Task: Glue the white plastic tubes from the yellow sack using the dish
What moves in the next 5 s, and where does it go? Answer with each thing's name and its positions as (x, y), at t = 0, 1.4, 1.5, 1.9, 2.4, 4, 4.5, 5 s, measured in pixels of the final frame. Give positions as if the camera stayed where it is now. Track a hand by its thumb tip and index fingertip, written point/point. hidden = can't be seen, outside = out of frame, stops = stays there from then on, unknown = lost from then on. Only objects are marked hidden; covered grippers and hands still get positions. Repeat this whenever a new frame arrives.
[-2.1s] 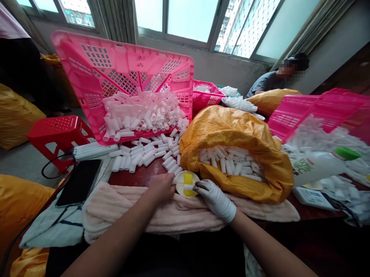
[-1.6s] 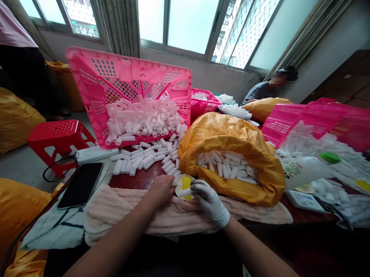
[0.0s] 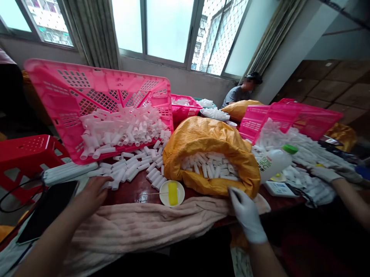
small white plastic tube: hidden hidden hidden (169, 193) (170, 200) (185, 215) hidden hidden
white plastic tube sleeve: (108, 185) (154, 189) (155, 189) (155, 190) (153, 189) (174, 216) hidden hidden
white plastic tube sleeve: hidden hidden hidden hidden hidden hidden (120, 171) (155, 190)
left hand: (107, 187)/(113, 179) (157, 192)/(155, 192) (157, 192)/(154, 192) (156, 192)/(154, 192) (157, 192)/(154, 190) (164, 214)/(167, 209) (118, 177)/(117, 175) (156, 194)/(154, 193)

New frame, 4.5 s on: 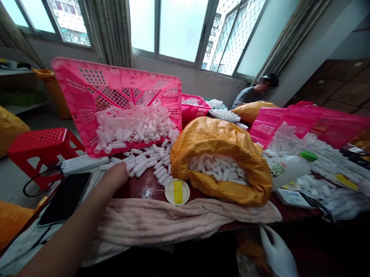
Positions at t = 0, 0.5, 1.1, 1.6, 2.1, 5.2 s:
small white plastic tube: hidden hidden (178, 185) (178, 191) (175, 201) hidden
white plastic tube sleeve: (129, 166) (162, 188) (165, 187) (165, 187) (164, 187) hidden
left hand: (128, 172)/(126, 170) (163, 192)/(161, 191) stops

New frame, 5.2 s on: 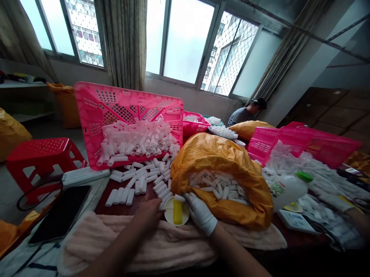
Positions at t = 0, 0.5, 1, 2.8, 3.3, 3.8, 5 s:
small white plastic tube: (180, 198) (178, 210) (175, 221) hidden hidden hidden hidden
right hand: (186, 201)/(180, 196) (185, 211)/(178, 208) (184, 227)/(177, 223) (248, 232)/(245, 227) (202, 177)/(204, 176) (185, 200)/(181, 200) (187, 203)/(187, 196)

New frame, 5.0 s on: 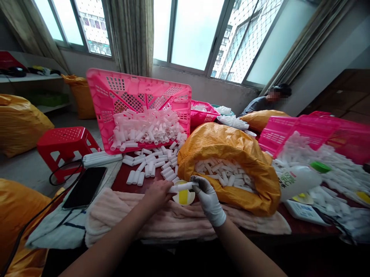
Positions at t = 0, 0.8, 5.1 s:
large white bottle with green cap: (300, 180) (300, 180) (205, 160)
small white plastic tube: (187, 185) (188, 198) hidden
white plastic tube sleeve: (175, 189) (179, 202) hidden
left hand: (174, 192)/(172, 189) (184, 206)/(180, 205) (207, 174)/(197, 146)
right hand: (193, 185)/(193, 179) (194, 196)/(192, 192) (200, 174)/(212, 162)

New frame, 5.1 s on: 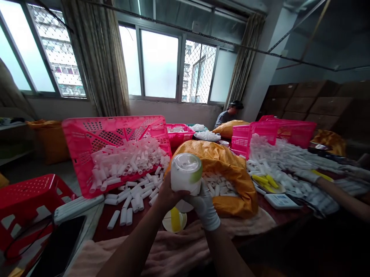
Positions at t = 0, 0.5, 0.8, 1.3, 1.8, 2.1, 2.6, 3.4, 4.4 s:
large white bottle with green cap: (186, 178) (187, 178) (186, 178) (188, 179) (188, 178) (185, 176) (184, 173) (185, 173) (180, 171)
left hand: (188, 191)/(176, 168) (187, 191)/(178, 167) (188, 190)/(178, 168) (188, 189)/(179, 169) (188, 189)/(179, 170) (186, 187)/(176, 168) (184, 186)/(174, 166) (184, 186)/(174, 166) (180, 185)/(171, 165)

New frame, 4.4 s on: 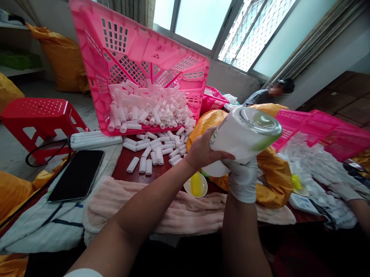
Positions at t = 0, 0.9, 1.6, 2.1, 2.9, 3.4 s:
large white bottle with green cap: (238, 140) (240, 132) (245, 126) (245, 126) (242, 125) (242, 125)
left hand: (235, 157)/(221, 127) (237, 151)/(223, 120) (240, 148)/(223, 115) stops
right hand: (222, 155)/(236, 140) (219, 148)/(238, 131) (221, 147)/(239, 125) (221, 146)/(238, 125) (220, 146)/(235, 125) (221, 146)/(234, 126)

